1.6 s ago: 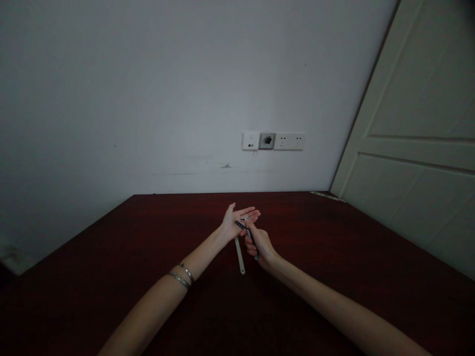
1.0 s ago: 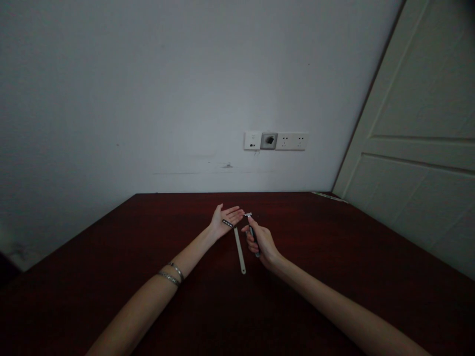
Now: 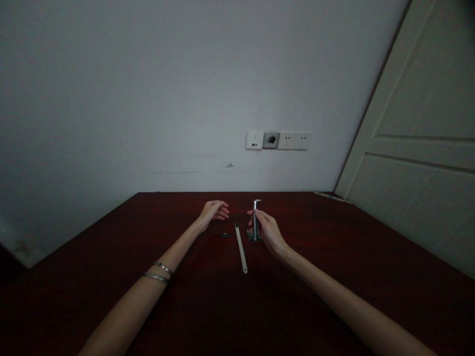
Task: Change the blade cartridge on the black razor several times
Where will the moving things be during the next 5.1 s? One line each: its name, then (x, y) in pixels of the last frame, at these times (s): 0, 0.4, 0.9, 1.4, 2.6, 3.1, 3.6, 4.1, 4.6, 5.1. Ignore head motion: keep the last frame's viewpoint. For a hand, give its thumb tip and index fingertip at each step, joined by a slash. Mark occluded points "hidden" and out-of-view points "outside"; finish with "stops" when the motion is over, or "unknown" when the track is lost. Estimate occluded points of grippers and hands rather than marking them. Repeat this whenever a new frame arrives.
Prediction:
black and grey razor handle: (255, 220) (256, 219) (253, 217) (235, 205) (235, 210) (236, 210) (236, 210) (235, 212) (237, 212) (235, 208)
white toothbrush with dark bristles: (241, 248) (241, 248) (241, 248) (241, 248) (256, 196) (259, 200) (265, 200) (259, 201) (254, 202) (262, 200)
left hand: (224, 204)/(227, 208) (245, 230)/(247, 227) (255, 229)/(257, 229) (239, 213)/(240, 211) (239, 217)/(238, 212) (237, 217)/(240, 212) (237, 217)/(239, 213) (237, 218)/(239, 213) (237, 217)/(240, 211) (239, 215)/(239, 209)
right hand: (255, 210)/(248, 214) (253, 214)/(252, 212) (251, 219)/(251, 213) (241, 241)/(239, 233) (273, 207)/(258, 194) (277, 206)/(262, 198) (279, 206)/(263, 199) (277, 206)/(260, 202) (275, 207)/(259, 201) (278, 205)/(262, 201)

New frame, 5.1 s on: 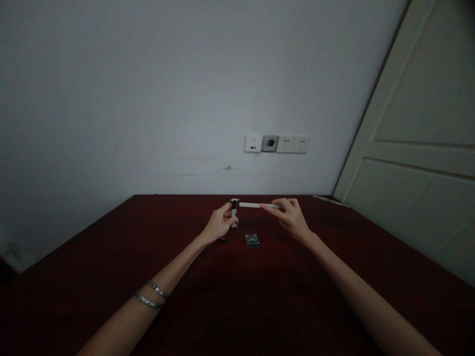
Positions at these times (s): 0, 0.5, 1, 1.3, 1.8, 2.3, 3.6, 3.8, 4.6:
white toothbrush with dark bristles: (261, 206) (264, 203) (272, 192) (258, 211) (257, 221) (249, 237) (245, 229) (245, 227) (260, 210)
right hand: (278, 210)/(262, 206) (278, 210)/(262, 203) (278, 207)/(271, 194) (260, 215)/(255, 221) (256, 232)/(254, 239) (250, 238)/(248, 245) (246, 233)/(244, 239) (245, 235)/(242, 241) (261, 211)/(260, 219)

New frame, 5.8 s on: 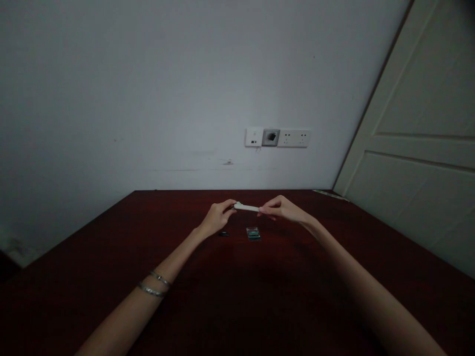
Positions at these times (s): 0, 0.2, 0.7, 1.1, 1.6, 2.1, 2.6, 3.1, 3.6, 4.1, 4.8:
white toothbrush with dark bristles: (255, 210) (263, 207) (265, 196) (249, 206) (249, 216) (252, 206) (250, 216) (253, 216) (256, 209) (252, 216) (249, 221)
right hand: (262, 210)/(260, 218) (266, 209)/(265, 216) (270, 199)/(269, 207) (252, 211)/(252, 220) (252, 216)/(251, 226) (252, 214)/(250, 223) (252, 220)/(251, 229) (254, 220)/(252, 227) (256, 217)/(253, 224) (254, 218)/(252, 227) (252, 220)/(250, 230)

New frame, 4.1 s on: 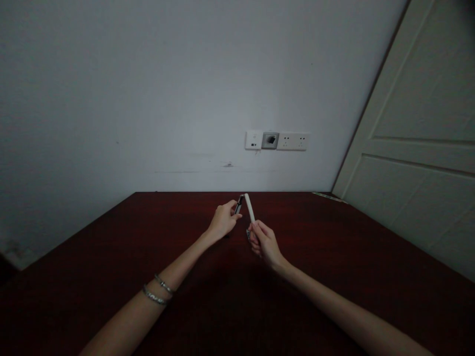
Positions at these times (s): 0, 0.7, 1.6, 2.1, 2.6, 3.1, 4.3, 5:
black and grey razor handle: (238, 208) (238, 207) (241, 207) (239, 215) (238, 218) (238, 216) (237, 218) (237, 213)
white toothbrush with dark bristles: (252, 218) (249, 222) (251, 205) (262, 199) (259, 203) (262, 206) (262, 221) (267, 223)
left hand: (241, 215)/(241, 209) (241, 213)/(242, 206) (243, 216)/(245, 208) (246, 221)/(243, 219) (243, 224)/(242, 221) (240, 222)/(242, 215) (240, 223)/(245, 216) (239, 221)/(241, 213)
right hand: (254, 219)/(252, 228) (252, 221)/(250, 231) (252, 212)/(250, 220) (265, 202)/(264, 206) (264, 205)/(263, 209) (268, 209)/(266, 215) (268, 220)/(268, 232) (273, 225)/(281, 240)

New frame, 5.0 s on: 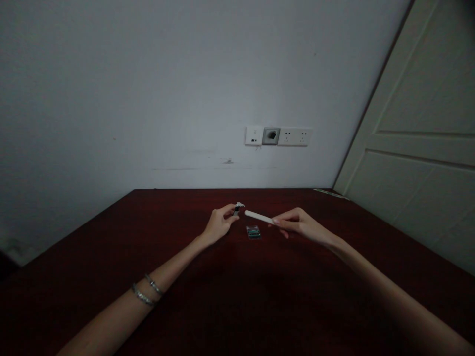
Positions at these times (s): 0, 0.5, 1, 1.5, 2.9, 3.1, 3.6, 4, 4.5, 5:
white toothbrush with dark bristles: (267, 220) (260, 241) (254, 257) (258, 256) stops
razor blade cartridge with green strip: (254, 232) (254, 232) (254, 232) (254, 232) (253, 233) (255, 226) (250, 222) (247, 216) (247, 210) (245, 193)
left hand: (239, 217)/(241, 210) (238, 214)/(236, 208) (243, 217)/(241, 210) (243, 217)/(241, 212) (244, 220)/(242, 214) (244, 220)/(243, 213) (248, 221)/(246, 214) (245, 216)/(241, 211) (243, 210)/(238, 207) (242, 215)/(238, 209)
right hand: (273, 221)/(281, 237) (266, 244)/(260, 243) (259, 258)/(251, 258) (258, 245)/(251, 240) (254, 231)/(253, 232) (254, 226)/(253, 228) (250, 220)/(250, 223) (252, 217)/(247, 214) (254, 212)/(248, 212) (251, 193)/(249, 196)

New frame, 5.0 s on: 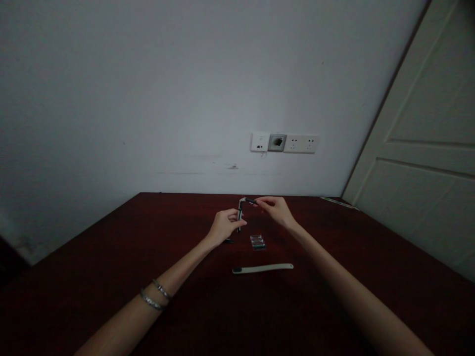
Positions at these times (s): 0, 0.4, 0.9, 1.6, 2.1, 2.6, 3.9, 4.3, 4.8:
black and grey razor handle: (240, 215) (243, 218) (244, 220) (242, 222) (242, 222) (240, 223) (240, 232) (240, 236) (239, 239)
razor blade cartridge with green strip: (251, 202) (250, 203) (247, 204) (245, 207) (245, 209) (243, 211) (237, 218) (237, 223) (234, 223)
left hand: (247, 224)/(243, 218) (250, 228)/(243, 224) (251, 231)/(243, 226) (250, 230)/(245, 225) (250, 229)/(246, 228) (247, 226)/(243, 228) (227, 236)/(226, 234) (224, 243)/(226, 241) (221, 241)/(225, 241)
right hand: (257, 201)/(254, 204) (255, 202)/(252, 205) (252, 204)/(249, 206) (251, 206)/(247, 208) (250, 209)/(246, 212) (250, 211)/(244, 215) (239, 242)/(244, 243) (238, 247)/(242, 243) (240, 232)/(249, 241)

